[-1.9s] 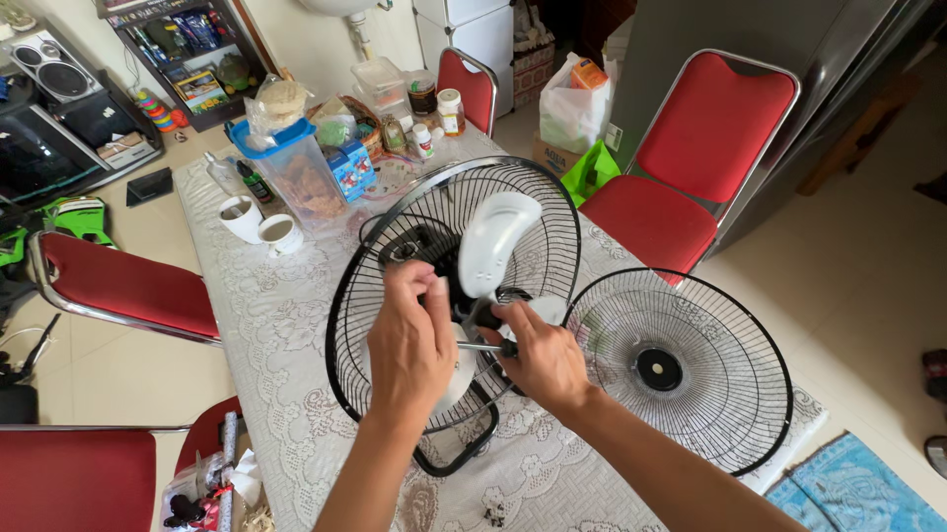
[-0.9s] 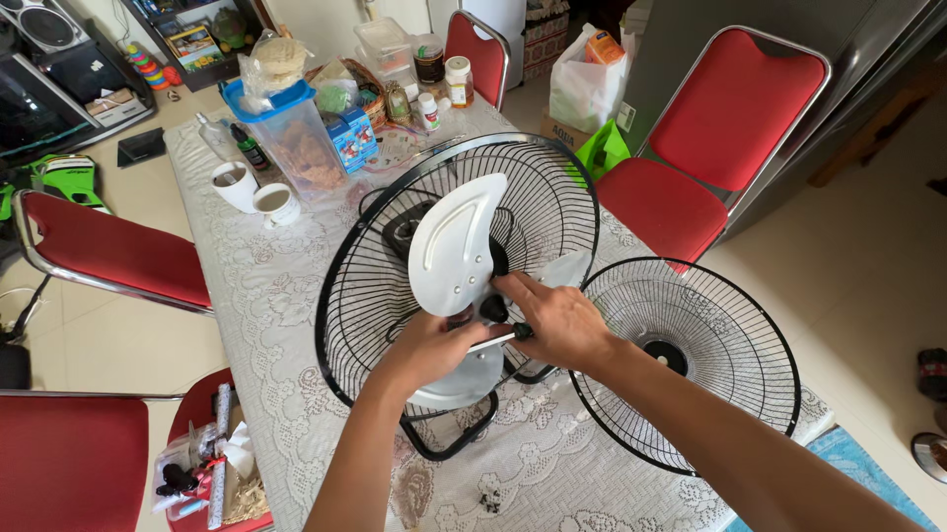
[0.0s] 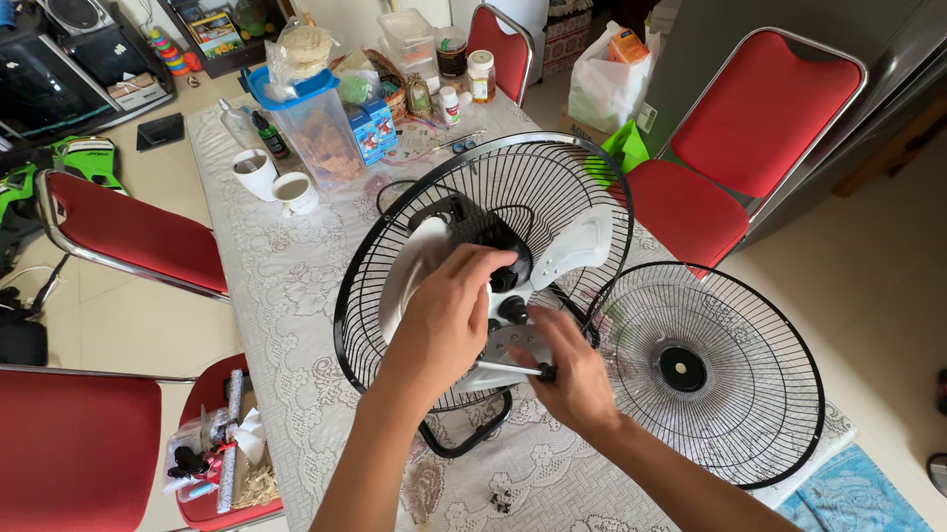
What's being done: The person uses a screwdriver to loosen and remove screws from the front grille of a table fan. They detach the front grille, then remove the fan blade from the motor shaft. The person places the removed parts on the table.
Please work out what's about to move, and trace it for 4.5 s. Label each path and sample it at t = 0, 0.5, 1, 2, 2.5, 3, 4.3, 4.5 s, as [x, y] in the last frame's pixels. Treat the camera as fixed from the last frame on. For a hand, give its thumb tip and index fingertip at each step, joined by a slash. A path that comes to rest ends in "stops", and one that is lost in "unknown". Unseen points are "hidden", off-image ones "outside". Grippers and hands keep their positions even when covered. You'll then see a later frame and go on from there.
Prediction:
screwdriver with dark green handle: [533, 371] [478, 308] [485, 338] [489, 345] [520, 352] [497, 286] [529, 312] [532, 337]
silver three-blade fan propeller: [511, 307] [505, 304] [507, 301] [516, 305] [528, 317] [537, 307] [522, 307] [519, 308]
left hand: [488, 285]/[509, 255] [427, 373]/[419, 354] [480, 317]/[485, 307] [486, 333]/[486, 320] [504, 339]/[513, 332] [511, 329]/[516, 314] [498, 329]/[505, 330] [500, 329]/[510, 338]
right hand: [519, 350]/[538, 304] [502, 328]/[499, 277] [502, 328]/[494, 264] [502, 328]/[507, 283] [545, 322]/[530, 283] [528, 254]/[517, 244] [540, 284]/[551, 269] [538, 338]/[556, 324]

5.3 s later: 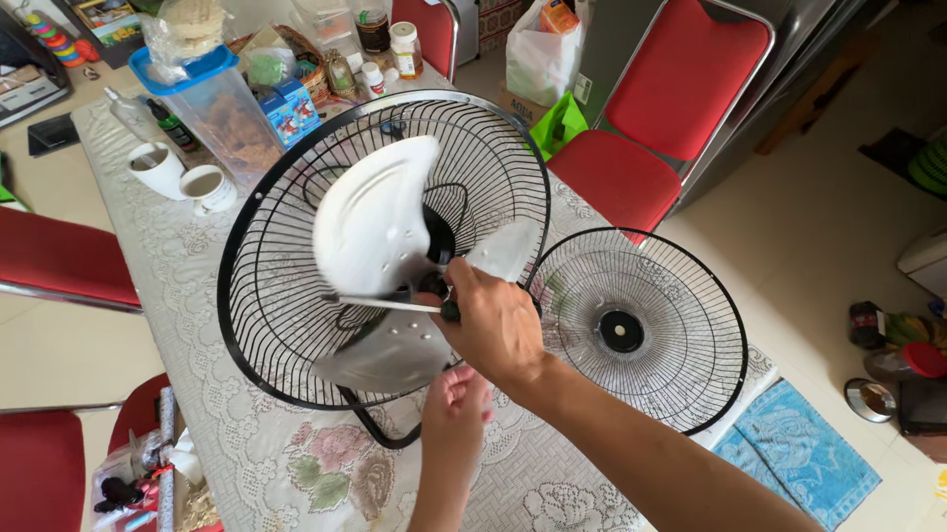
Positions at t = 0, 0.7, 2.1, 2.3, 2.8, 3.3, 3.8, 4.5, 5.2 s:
black table fan: [391, 251] [390, 253] [393, 250] [387, 250] [378, 257] [390, 253] [390, 247] [421, 287] [421, 287]
round black wire front grille: [629, 331] [629, 331] [629, 331] [629, 331] [629, 331] [629, 331] [629, 331] [667, 319] [744, 289]
screwdriver with dark green handle: [422, 307] [447, 280] [478, 300] [479, 296] [470, 302] [473, 297] [563, 335] [666, 370] outside
silver three-blade fan propeller: [429, 284] [417, 279] [423, 285] [421, 285] [411, 293] [420, 289] [431, 273] stops
left hand: [474, 370]/[472, 366] [392, 337]/[396, 294] [396, 295]/[403, 265] [387, 291]/[395, 262] [379, 300]/[392, 275] [381, 300]/[397, 268] [361, 337]/[365, 319] [439, 401]/[410, 375] [480, 340]/[494, 309]
right hand: [422, 301]/[457, 288] [427, 281]/[440, 289] [438, 287]/[458, 286] [436, 288]/[459, 292] [426, 297]/[450, 300] [431, 294]/[454, 295] [538, 348]/[550, 348] [666, 373]/[661, 361] outside

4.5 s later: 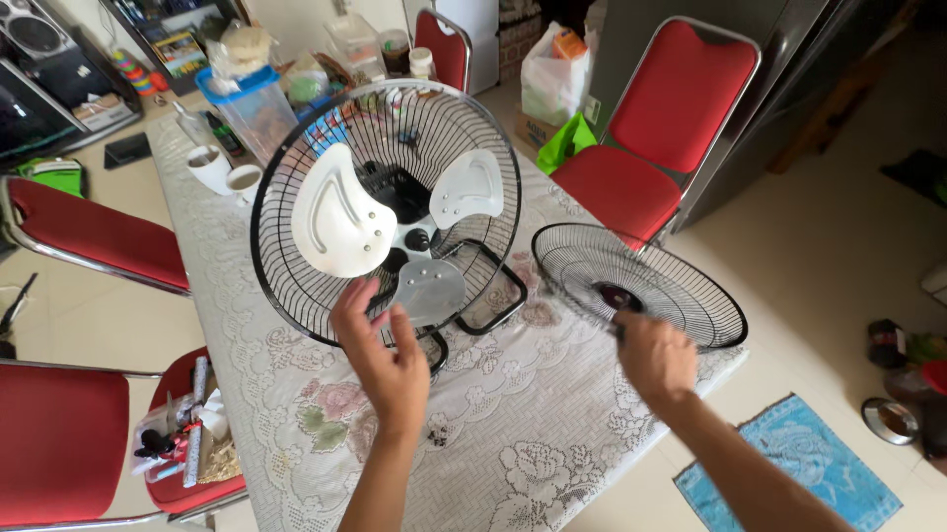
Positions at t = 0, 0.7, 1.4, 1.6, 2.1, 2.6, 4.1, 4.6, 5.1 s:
black table fan: [388, 216] [388, 216] [409, 257] [410, 257] [413, 244] [409, 227] [406, 210] stops
round black wire front grille: [633, 291] [691, 245] [477, 282] [456, 277] [442, 263] [432, 241] [419, 226] stops
screwdriver with dark green handle: [621, 328] outside [432, 63] [528, 27] [562, 319] [528, 301] [510, 293] stops
left hand: [400, 310]/[375, 282] [435, 264]/[455, 250] [301, 232]/[334, 243] [244, 226]/[281, 237] [245, 220]/[261, 214] [267, 200]/[258, 171] [297, 163]/[276, 144] [350, 205]/[270, 143] [356, 202]/[274, 151]
right hand: [620, 329]/[618, 321] [919, 49]/[883, 67] [434, 125]/[440, 118] [472, 60]/[480, 46] [564, 294]/[542, 292] [519, 270]/[514, 283] [505, 264]/[494, 266] stops

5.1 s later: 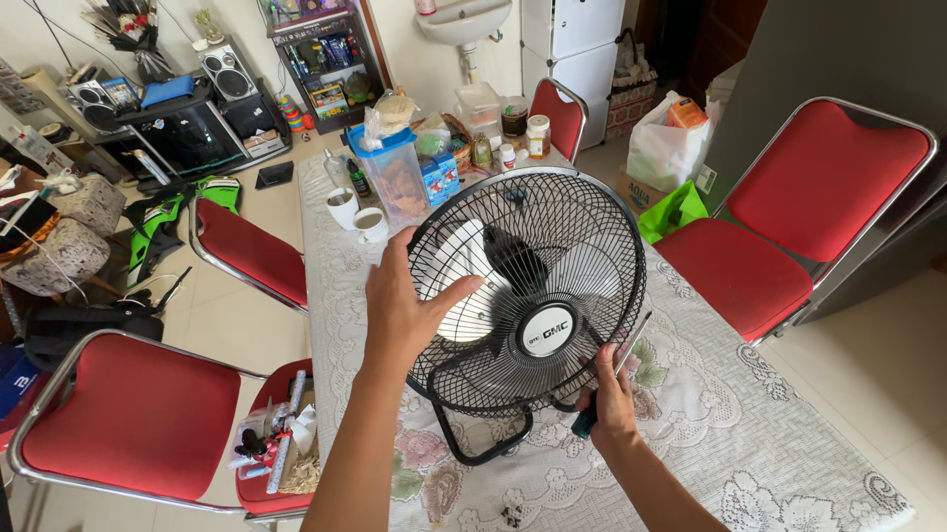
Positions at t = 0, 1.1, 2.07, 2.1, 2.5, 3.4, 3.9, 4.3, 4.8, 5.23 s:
black table fan: [521, 284] [520, 291] [519, 287] [518, 285] [501, 284] stops
screwdriver with dark green handle: [610, 377] [604, 496] [567, 492] [571, 477] [578, 240] [418, 193] [416, 184] [417, 193] [416, 224] [456, 208]
right hand: [609, 348]/[597, 350] [582, 494]/[593, 493] [542, 492]/[547, 475] [545, 486]/[548, 465] [515, 272]/[520, 257] [436, 230]/[434, 212] [434, 230]/[434, 210] [436, 226]/[443, 210] [434, 223]/[415, 207] [435, 223]/[451, 215]

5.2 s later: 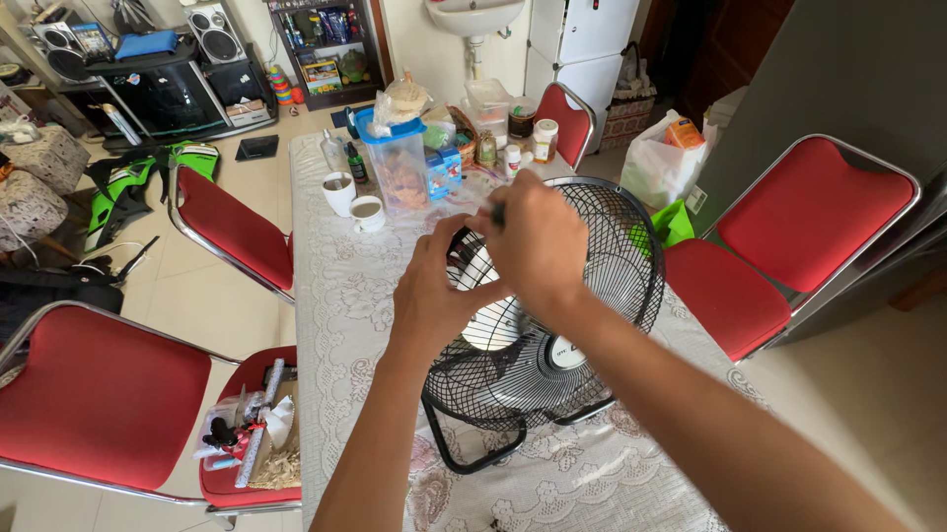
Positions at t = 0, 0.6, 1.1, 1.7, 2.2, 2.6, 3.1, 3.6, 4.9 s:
screwdriver with dark green handle: [499, 213] [456, 259] [483, 238] [572, 243] [566, 287] [565, 290] [555, 288] [536, 262] [560, 271]
left hand: [513, 287]/[469, 223] [487, 278]/[467, 222] [509, 287]/[467, 222] [521, 288]/[471, 225] [527, 293]/[472, 226] [528, 293]/[471, 225] [528, 292]/[473, 227] [518, 287]/[467, 224] [519, 288]/[465, 228]
right hand: [475, 227]/[492, 219] [484, 250]/[482, 235] [488, 232]/[504, 228] [582, 281]/[586, 252] [584, 325]/[583, 290] [575, 323]/[577, 291] [609, 341]/[563, 285] [584, 306]/[590, 311] [571, 302]/[583, 306]

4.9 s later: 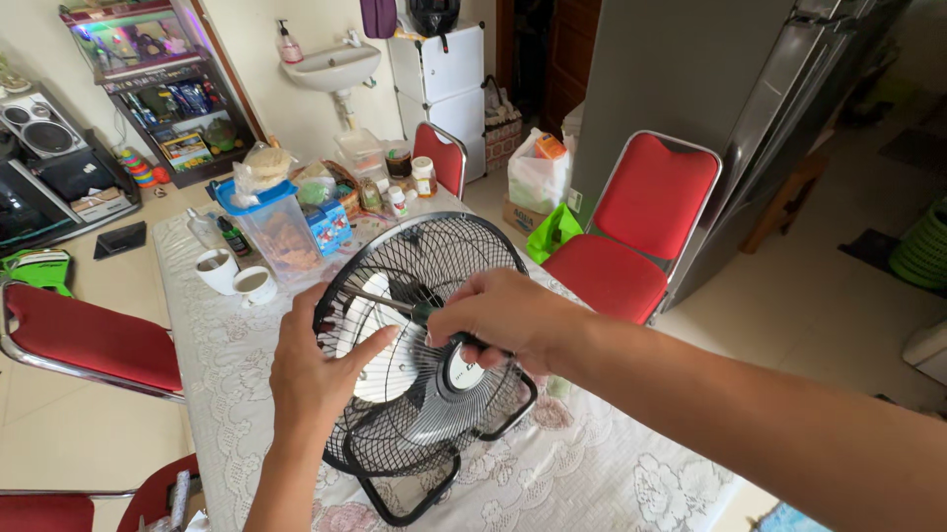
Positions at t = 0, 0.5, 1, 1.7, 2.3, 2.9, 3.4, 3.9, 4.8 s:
round black wire front grille: [438, 349] [439, 348] [437, 350] [439, 346] [448, 345] [445, 340] [451, 340] [450, 345] [458, 354]
screwdriver with dark green handle: [414, 310] [409, 317] [412, 311] [429, 326] [487, 515] outside outside [484, 528] [529, 445]
left hand: [392, 333]/[327, 289] [393, 333]/[330, 288] [396, 332]/[330, 286] [396, 331]/[332, 286] [403, 331]/[334, 289] [409, 329]/[339, 283] [408, 328]/[336, 282] [407, 332]/[336, 288] [420, 333]/[356, 293]
right hand: [429, 336]/[445, 336] [425, 349]/[443, 326] [435, 340]/[444, 316] [417, 304]/[423, 355] outside outside outside outside [528, 413]/[521, 409]

